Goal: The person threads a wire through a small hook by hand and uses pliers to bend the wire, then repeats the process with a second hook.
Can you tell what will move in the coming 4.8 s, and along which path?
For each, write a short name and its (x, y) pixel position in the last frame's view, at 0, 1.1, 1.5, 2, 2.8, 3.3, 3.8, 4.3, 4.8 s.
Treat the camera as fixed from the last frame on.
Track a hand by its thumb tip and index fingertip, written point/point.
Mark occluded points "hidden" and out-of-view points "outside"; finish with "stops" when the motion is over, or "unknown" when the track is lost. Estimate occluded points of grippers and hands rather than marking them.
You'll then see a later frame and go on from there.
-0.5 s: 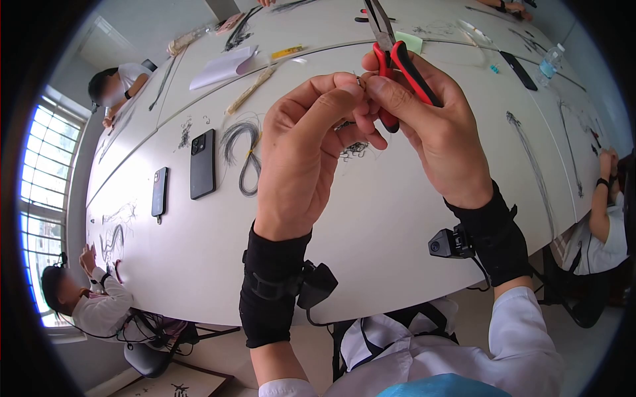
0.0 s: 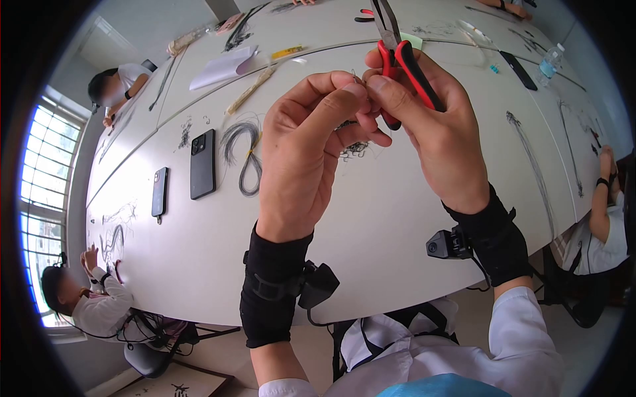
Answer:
red and black pliers: (394, 53) (389, 52) (388, 53) (391, 53) (386, 90) (383, 89) (386, 90) (387, 91) (380, 63)
small metal hook with thin wire: (361, 81) (360, 81) (360, 82) (359, 83) (341, 75) (338, 77) (340, 78) (341, 79) (344, 73)
left hand: (342, 82)/(362, 89) (339, 81)/(361, 90) (325, 80)/(357, 83) (334, 84)/(358, 84) (339, 81)/(338, 83) (336, 85)/(334, 88) (337, 85)/(333, 88) (339, 88)/(335, 88) (336, 78)/(351, 84)
right hand: (379, 83)/(365, 65) (380, 83)/(362, 64) (380, 82)/(363, 68) (380, 79)/(365, 71) (394, 87)/(387, 112) (385, 90)/(388, 109) (391, 86)/(390, 115) (389, 88)/(390, 111) (385, 77)/(365, 84)

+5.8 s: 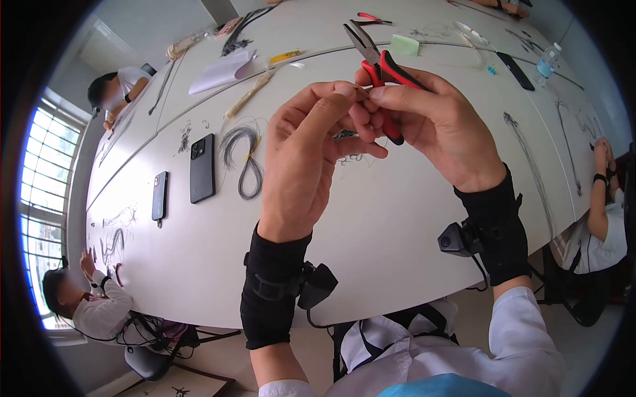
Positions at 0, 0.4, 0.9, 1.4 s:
red and black pliers: (378, 66) (378, 71) (372, 77) (373, 78)
small metal hook with thin wire: (364, 91) (371, 98) (365, 101) (368, 105)
left hand: (347, 94)/(363, 93) (352, 108)/(354, 86) (353, 111)/(350, 99) (356, 117)/(355, 99)
right hand: (387, 91)/(362, 88) (396, 86)/(366, 95) (383, 94)/(362, 102) (390, 91)/(363, 104)

